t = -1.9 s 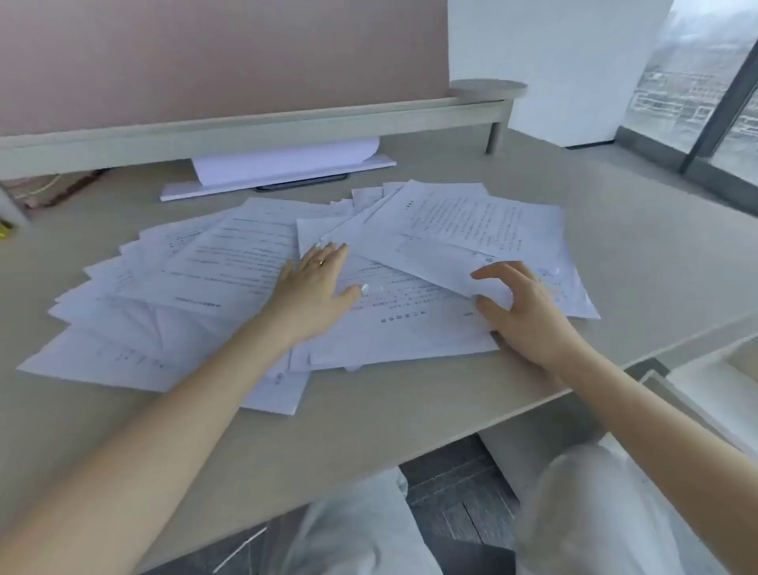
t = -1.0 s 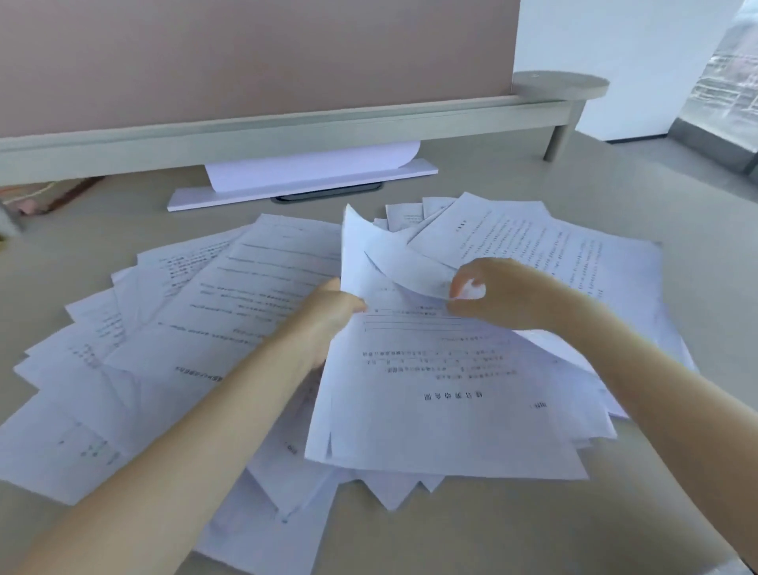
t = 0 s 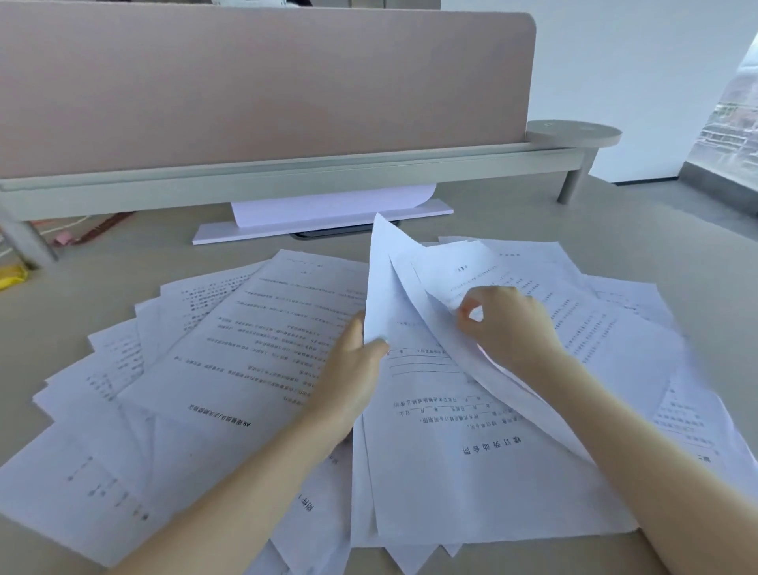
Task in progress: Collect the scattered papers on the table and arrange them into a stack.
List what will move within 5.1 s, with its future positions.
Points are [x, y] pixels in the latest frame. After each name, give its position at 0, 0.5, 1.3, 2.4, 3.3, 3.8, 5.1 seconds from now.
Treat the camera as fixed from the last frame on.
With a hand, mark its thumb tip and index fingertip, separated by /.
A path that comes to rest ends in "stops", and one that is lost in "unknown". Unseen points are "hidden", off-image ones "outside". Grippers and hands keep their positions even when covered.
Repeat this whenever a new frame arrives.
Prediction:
stack of printed white papers: [474, 385] [467, 363] [458, 354] [507, 328] [535, 247] [523, 263] [514, 303]
few printed white sheets: [261, 344] [261, 344] [261, 344] [297, 340] [303, 344] [330, 352] [316, 306]
left hand: [384, 339]/[402, 315] [366, 330]/[377, 313] [387, 320]/[383, 304] [433, 359]/[419, 315] [291, 359]/[267, 326] [318, 360]/[297, 325] [323, 307]/[338, 289]
right hand: [466, 305]/[463, 314] [548, 293]/[571, 267] [515, 291]/[516, 275] [552, 297]/[556, 288] [585, 275]/[581, 263] [559, 296]/[561, 274] [594, 323]/[565, 290]

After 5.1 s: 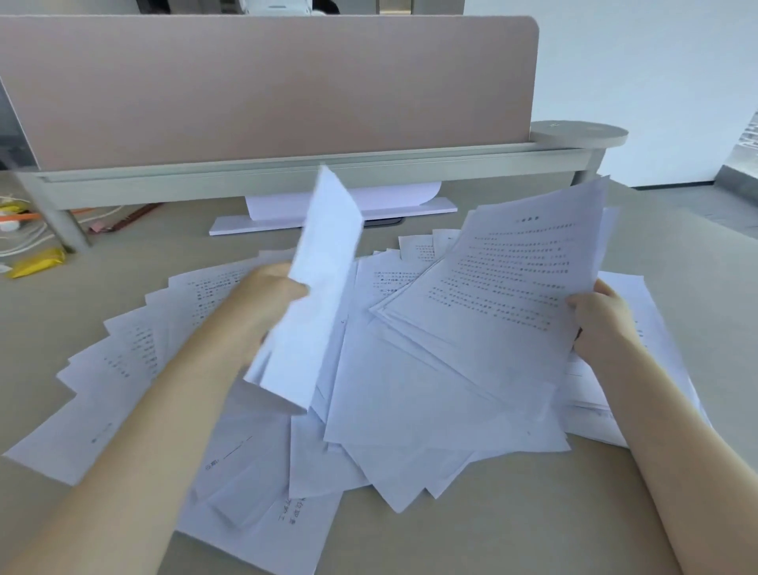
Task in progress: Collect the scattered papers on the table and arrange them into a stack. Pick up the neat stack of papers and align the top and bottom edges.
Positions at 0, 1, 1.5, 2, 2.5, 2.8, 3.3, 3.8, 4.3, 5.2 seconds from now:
stack of printed white papers: [503, 296] [456, 344] [458, 345] [424, 354] [407, 382] [397, 383] [379, 92] [381, 206] [427, 249] [510, 311]
left hand: [312, 289]/[328, 273] [369, 298]/[378, 292] [389, 307]/[382, 291] [312, 320]/[289, 294] [310, 329]/[270, 292] [305, 322]/[257, 286] [286, 120]/[300, 115] [309, 217]/[319, 209] [357, 223]/[371, 221] [445, 302]/[440, 287]
right hand: [578, 317]/[553, 284] [515, 306]/[509, 311] [511, 318]/[500, 307] [478, 304]/[465, 304] [432, 310]/[429, 310] [427, 319]/[416, 314] [466, 122]/[462, 104] [433, 215]/[424, 217] [484, 230]/[482, 234] [575, 298]/[572, 299]

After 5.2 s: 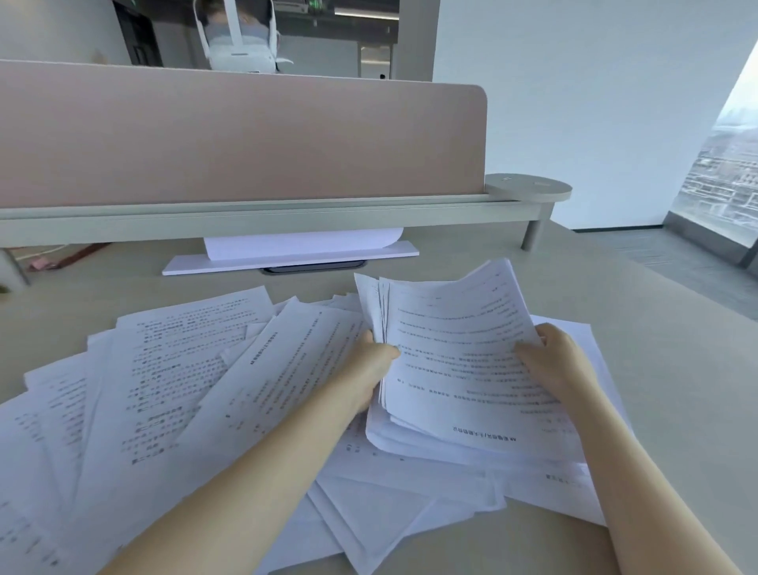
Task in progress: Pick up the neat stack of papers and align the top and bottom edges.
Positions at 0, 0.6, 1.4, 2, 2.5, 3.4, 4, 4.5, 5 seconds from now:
stack of printed white papers: [462, 362] [377, 361] [381, 379] [381, 383] [366, 388] [352, 392] [322, 202] [326, 250] [317, 244]
left hand: [396, 353]/[394, 336] [316, 393]/[312, 361] [260, 441]/[274, 431] [235, 436]/[256, 431] [283, 395]/[294, 388] [278, 361]/[280, 332] [238, 173]/[230, 148] [231, 209]/[236, 221] [226, 156]/[205, 131]
right hand: [524, 349]/[522, 348] [430, 323]/[418, 313] [409, 349]/[420, 340] [411, 357]/[415, 339] [406, 361]/[412, 340] [424, 312]/[427, 315] [405, 179]/[401, 174] [401, 247]/[401, 242] [403, 205]/[404, 197]

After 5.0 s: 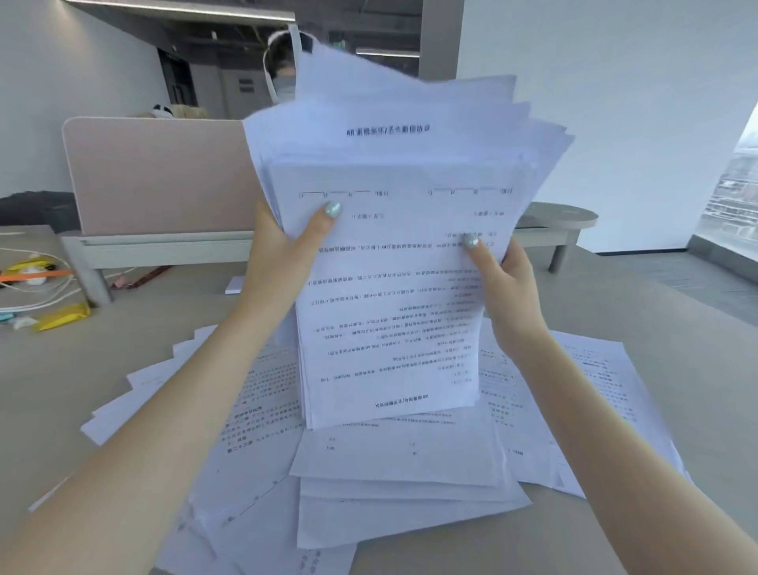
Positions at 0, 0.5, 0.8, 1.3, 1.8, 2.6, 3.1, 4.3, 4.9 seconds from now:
stack of printed white papers: [393, 267] [407, 238] [402, 267] [403, 252] [412, 351] [404, 406] [281, 392] [376, 360] [377, 359]
bunch of loose printed sheets: [249, 439] [249, 439] [249, 439] [249, 439] [249, 439] [249, 439] [194, 502] [271, 425] [276, 427]
left hand: [333, 199]/[310, 178] [350, 174]/[344, 221] [332, 195]/[331, 187] [330, 232]/[336, 230] [341, 324]/[348, 315] [337, 382]/[334, 362] [207, 371]/[186, 356] [250, 358]/[243, 367] [257, 391]/[219, 375]
right hand: [464, 235]/[463, 228] [467, 191]/[473, 192] [485, 198]/[487, 201] [473, 232]/[469, 226] [468, 327]/[464, 342] [455, 365]/[458, 351] [336, 369]/[337, 343] [437, 366]/[456, 337] [436, 366]/[452, 338]

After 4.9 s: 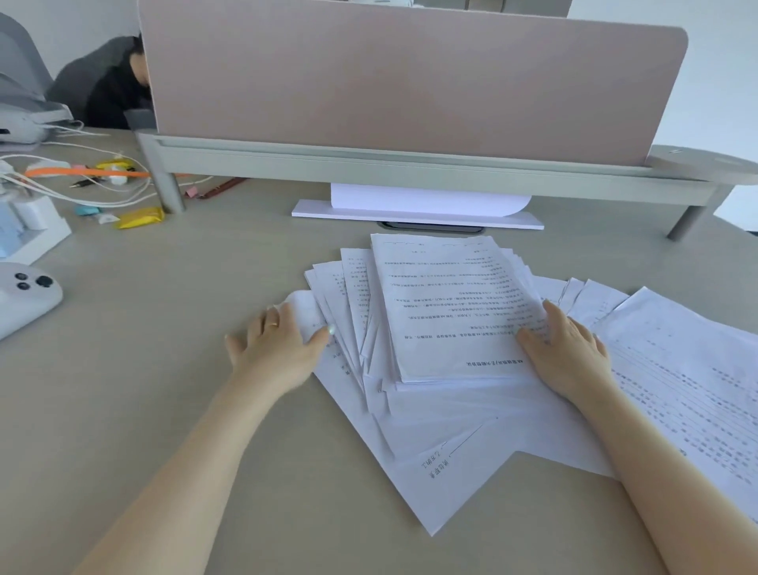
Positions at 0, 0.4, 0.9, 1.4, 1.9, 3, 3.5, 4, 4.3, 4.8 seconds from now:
stack of printed white papers: [450, 308] [451, 313] [401, 319] [389, 316] [381, 323] [459, 188] [469, 194] [480, 195] [519, 176] [718, 422]
bunch of loose printed sheets: [355, 368] [390, 359] hidden hidden hidden hidden hidden hidden hidden hidden
left hand: [322, 321]/[284, 298] [338, 328]/[331, 265] [355, 286]/[343, 279] [340, 295]/[352, 298] [332, 315]/[334, 299] [402, 178]/[393, 160] [403, 141]/[398, 140] [413, 187]/[411, 189] [439, 211]/[449, 224] [602, 343]/[612, 348]
right hand: [523, 327]/[544, 299] [522, 328]/[539, 300] [461, 338]/[466, 303] [463, 335]/[464, 300] [489, 328]/[496, 304] [531, 143]/[526, 135] [565, 118]/[548, 126] [575, 155]/[547, 169] [559, 216]/[546, 226] outside

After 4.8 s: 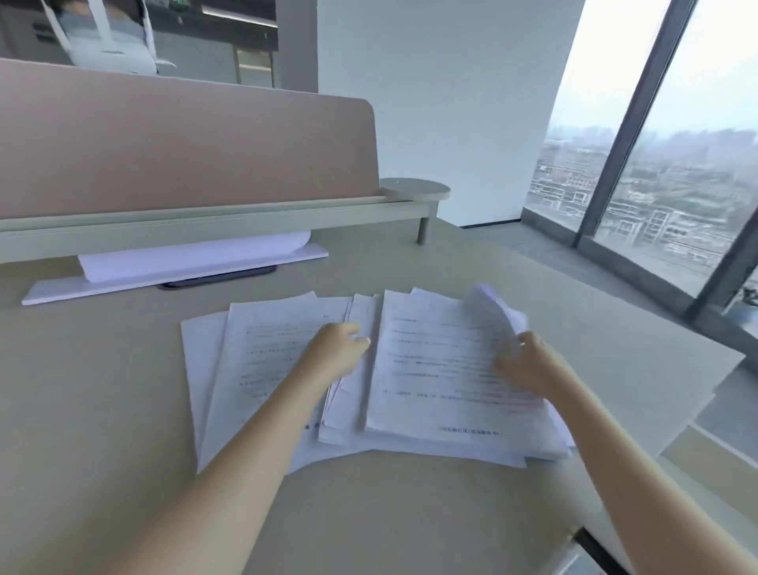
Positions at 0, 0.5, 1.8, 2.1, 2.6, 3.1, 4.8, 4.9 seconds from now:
stack of printed white papers: [450, 368] [439, 366] [237, 325] [249, 324] [378, 353] [381, 356] hidden [372, 263]
few printed white sheets: [261, 373] [261, 373] [261, 373] [261, 373] [261, 373] [182, 363] [267, 378] [277, 380]
left hand: [367, 340]/[374, 341] [364, 322]/[366, 337] [180, 349]/[197, 339] [197, 352]/[213, 352] [314, 344]/[312, 315] [305, 359]/[285, 320] [237, 369]/[223, 341] [200, 351]/[190, 336]
right hand: [498, 358]/[509, 349] [507, 356]/[518, 338] [384, 347]/[390, 328] [382, 345]/[383, 341] [456, 307]/[446, 318] [433, 316]/[439, 334] unknown

